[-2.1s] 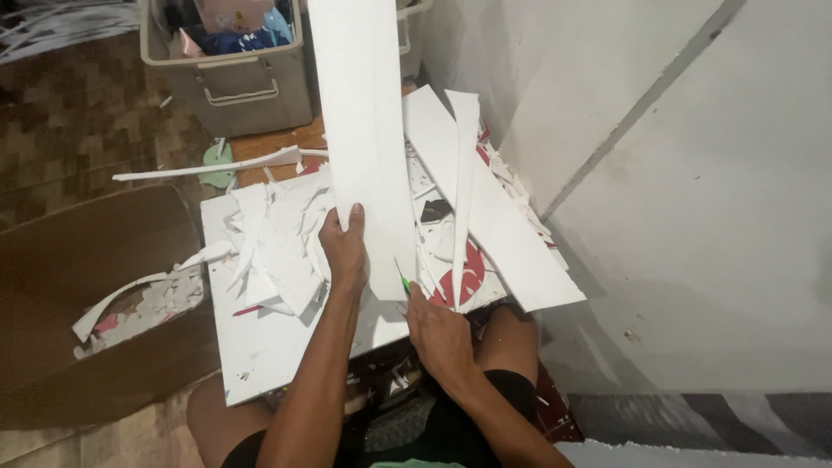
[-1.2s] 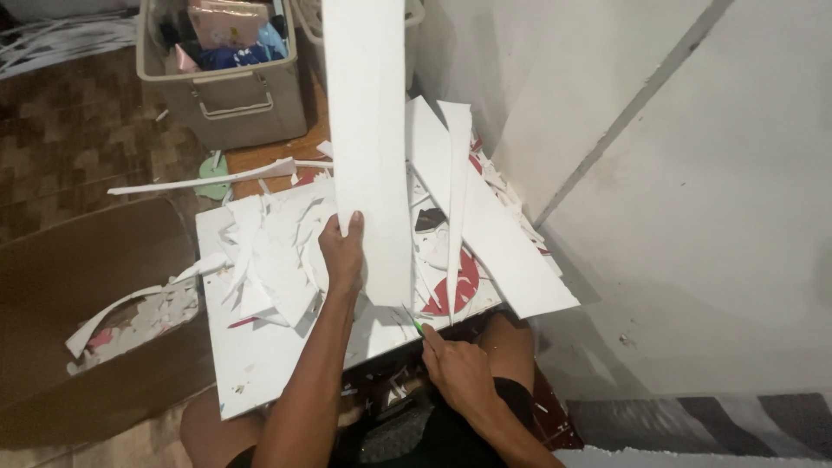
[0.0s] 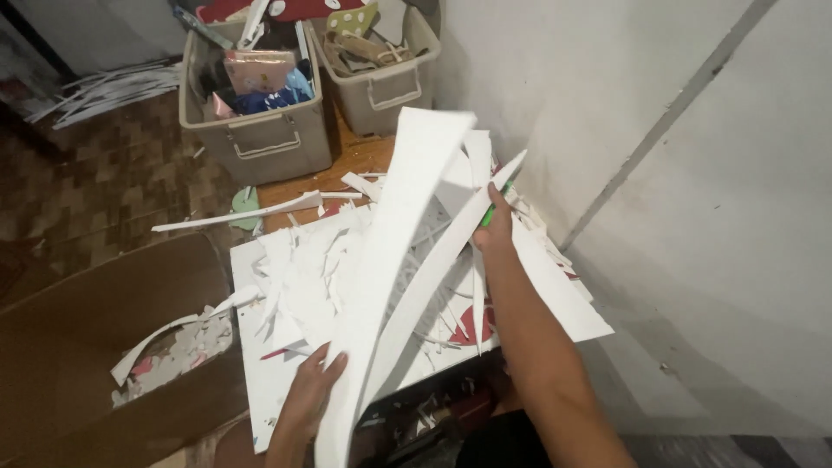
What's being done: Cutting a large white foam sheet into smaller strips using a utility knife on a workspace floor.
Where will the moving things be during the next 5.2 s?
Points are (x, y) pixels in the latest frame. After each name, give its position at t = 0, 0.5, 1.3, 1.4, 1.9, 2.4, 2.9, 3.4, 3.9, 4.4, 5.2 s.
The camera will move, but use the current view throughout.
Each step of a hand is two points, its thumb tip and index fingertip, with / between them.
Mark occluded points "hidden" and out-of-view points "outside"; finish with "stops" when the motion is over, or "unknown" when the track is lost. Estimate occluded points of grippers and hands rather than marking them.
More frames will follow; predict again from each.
large white foam sheet: (385, 254) (355, 266) (346, 236) (343, 243) (365, 273) (378, 280) (375, 278) (372, 278) (375, 278) (372, 281) (367, 278)
green utility knife: (490, 213) (454, 184) (433, 312) (456, 301) (489, 247) (379, 132) (349, 115) (343, 115) (354, 133) (371, 174) (386, 238)
narrow tapered white foam strip: (435, 263) (389, 325) stops
left hand: (344, 352)/(330, 343) (260, 312)/(263, 282) (273, 113)/(265, 97) (289, 129)/(283, 114) (331, 171)/(323, 157) (353, 184)/(346, 170) (351, 187)/(343, 165) (347, 187)/(340, 165) (352, 187)/(347, 170) (349, 184)/(344, 170) (336, 181)/(329, 169)
right hand: (491, 181)/(485, 184) (452, 192)/(440, 174) (424, 322)/(423, 331) (444, 313)/(431, 309) (486, 257)/(483, 251) (387, 154)/(382, 130) (355, 133)/(350, 111) (360, 140)/(351, 112) (367, 155)/(361, 132) (381, 196)/(380, 175) (392, 261)/(395, 238)

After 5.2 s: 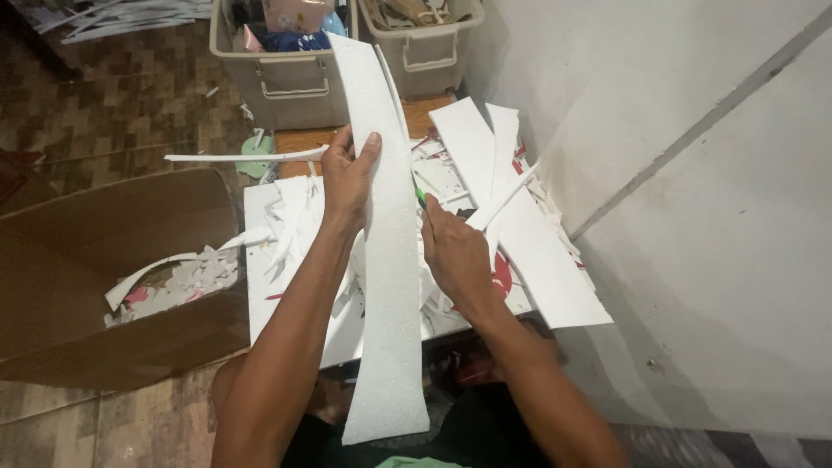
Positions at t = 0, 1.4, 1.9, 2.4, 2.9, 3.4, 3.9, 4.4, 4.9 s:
large white foam sheet: (391, 234) (402, 247) (399, 245) (398, 245) (400, 244) (396, 244) (397, 245) (397, 244) (391, 239)
green utility knife: (420, 195) (420, 130) (414, 118) (406, 110) (406, 113) (402, 122) (412, 157) (420, 210) (431, 270)
left hand: (377, 130)/(371, 118) (384, 187)/(375, 169) (386, 178)/(381, 166) (384, 180)/(379, 165) (384, 180)/(379, 163) (380, 180)/(373, 159) (383, 183)/(376, 162) (381, 183)/(374, 162) (370, 174)/(364, 156)
right hand: (424, 219)/(427, 197) (426, 150)/(426, 134) (418, 135)/(417, 127) (411, 127)/(410, 125) (407, 131)/(413, 137) (405, 140)/(410, 142) (419, 181)/(418, 157) (425, 230)/(427, 210) (436, 289)/(436, 270)

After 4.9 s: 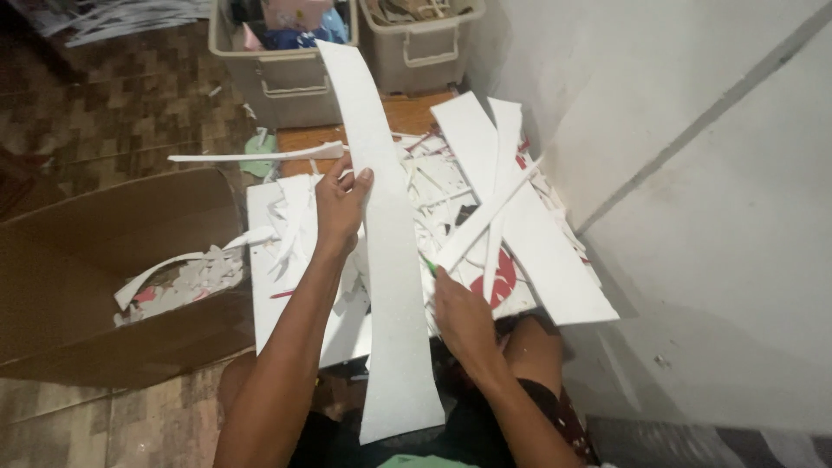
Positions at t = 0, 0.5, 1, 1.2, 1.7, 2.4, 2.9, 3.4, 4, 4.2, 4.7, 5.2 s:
large white foam sheet: (391, 237) (392, 244) (401, 244) (401, 245) (398, 248) stops
green utility knife: (432, 266) (458, 246) (459, 232) (437, 233) (428, 238) (425, 246) (428, 249) (429, 277) (428, 271) (427, 267) (427, 273) (425, 281)
left hand: (369, 171)/(362, 153) (377, 181)/(366, 172) (391, 246)/(379, 225) (390, 248)/(380, 226) (388, 249)/(376, 227) (384, 251)/(371, 230) (389, 251)/(378, 228) (386, 251)/(375, 230) stops
right hand: (437, 286)/(436, 267) (448, 257)/(456, 247) (457, 249)/(456, 237) (442, 254)/(443, 234) (431, 257)/(433, 237) (429, 267)/(429, 245) (430, 270)/(432, 251) (432, 295)/(434, 277) (431, 291)/(434, 272) (429, 291)/(433, 270) (429, 296)/(431, 276) (428, 303)/(430, 285)

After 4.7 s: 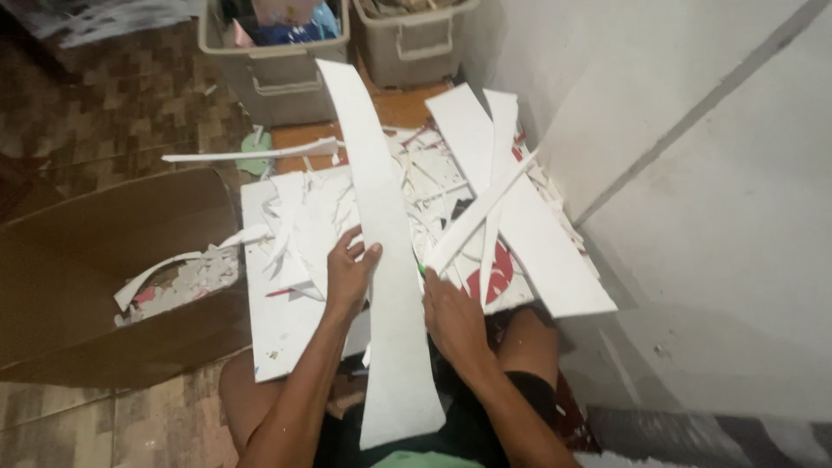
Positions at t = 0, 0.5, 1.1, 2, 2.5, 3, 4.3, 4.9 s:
large white foam sheet: (391, 247) (390, 247) (391, 250) (398, 241) (415, 198) (328, 168) (386, 113) (386, 113)
green utility knife: (422, 269) (421, 277) (432, 300) (475, 93) (526, 140) (455, 233) (426, 132) (426, 116)
left hand: (379, 247)/(366, 226) (376, 246)/(364, 226) (378, 246)/(369, 227) (388, 247)/(371, 223) (394, 195)/(384, 148) (408, 207)/(385, 201) (387, 173)/(368, 145) (383, 174)/(365, 145)
right hand: (425, 292)/(427, 272) (424, 299)/(426, 281) (440, 319)/(440, 301) (468, 82)/(458, 73) (490, 130)/(496, 130) (475, 193)/(467, 213) (428, 144)/(430, 132) (427, 129)/(425, 120)

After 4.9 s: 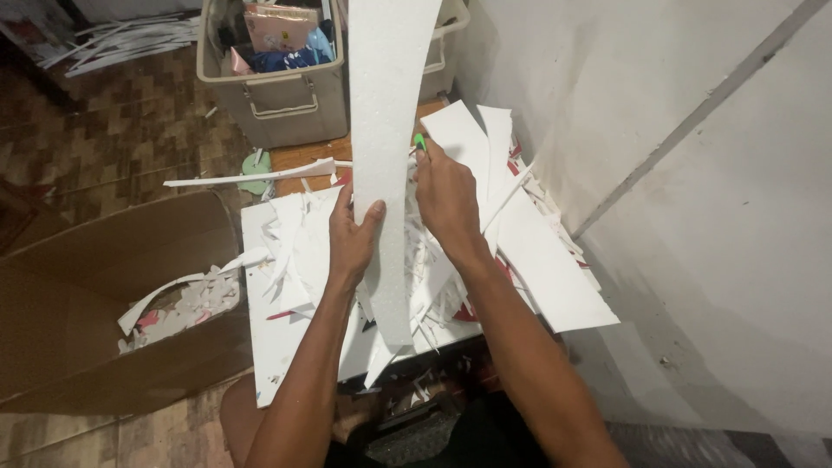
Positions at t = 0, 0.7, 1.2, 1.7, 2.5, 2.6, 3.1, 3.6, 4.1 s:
green utility knife: (420, 140) (410, 159) (396, 178) (414, 135) (405, 146) (404, 153) (408, 164) (408, 183) (408, 212)
left hand: (380, 198)/(362, 169) (373, 196)/(355, 165) (370, 186)/(350, 154) (373, 187)/(351, 153) (371, 192)/(350, 159) (369, 194)/(350, 162) (379, 195)/(357, 164) (386, 196)/(363, 165) (387, 194)/(365, 164)
right hand: (421, 153)/(419, 143) (411, 167)/(409, 173) (399, 188)/(399, 186) (417, 148)/(415, 135) (405, 158)/(406, 157) (403, 166)/(406, 169) (409, 173)/(407, 186) (407, 194)/(406, 207) (406, 228)/(412, 229)

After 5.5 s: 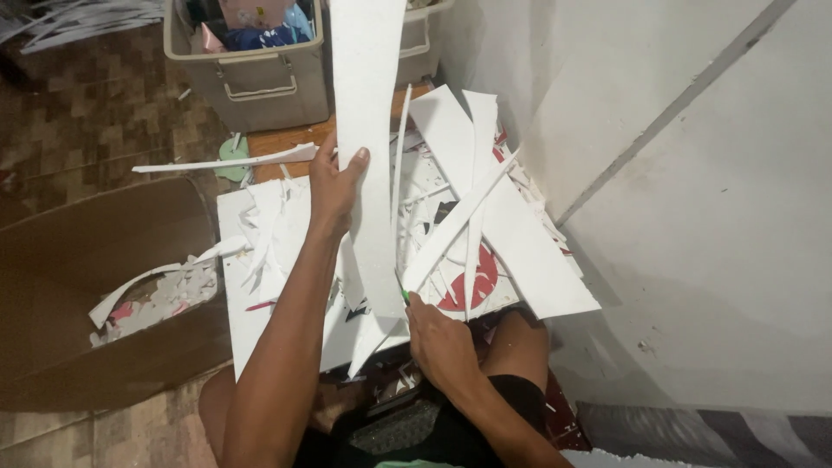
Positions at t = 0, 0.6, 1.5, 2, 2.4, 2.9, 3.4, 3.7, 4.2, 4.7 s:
large white foam sheet: (364, 117) (360, 110) (347, 102) (321, 216) (388, 187) (388, 214) (407, 200) (408, 205) (372, 213) (374, 133)
green utility knife: (404, 294) (430, 331) (478, 275) (554, 216) (484, 273) (462, 314) (465, 321) (462, 319) (514, 267) (462, 270)
left hand: (367, 149)/(352, 120) (361, 141)/(348, 115) (339, 140)/(320, 116) (293, 197)/(314, 182) (329, 112)/(291, 70) (335, 139)/(344, 138) (321, 133)/(363, 133) (375, 192)/(388, 182) (355, 206)/(373, 194) (362, 176)/(321, 154)
right hand: (413, 315)/(411, 293) (436, 354)/(433, 327) (465, 268)/(466, 270) (535, 202)/(561, 164) (459, 270)/(462, 264) (438, 312)/(440, 285) (438, 317)/(448, 294) (434, 314)/(444, 293) (489, 256)/(489, 245) (437, 268)/(438, 261)

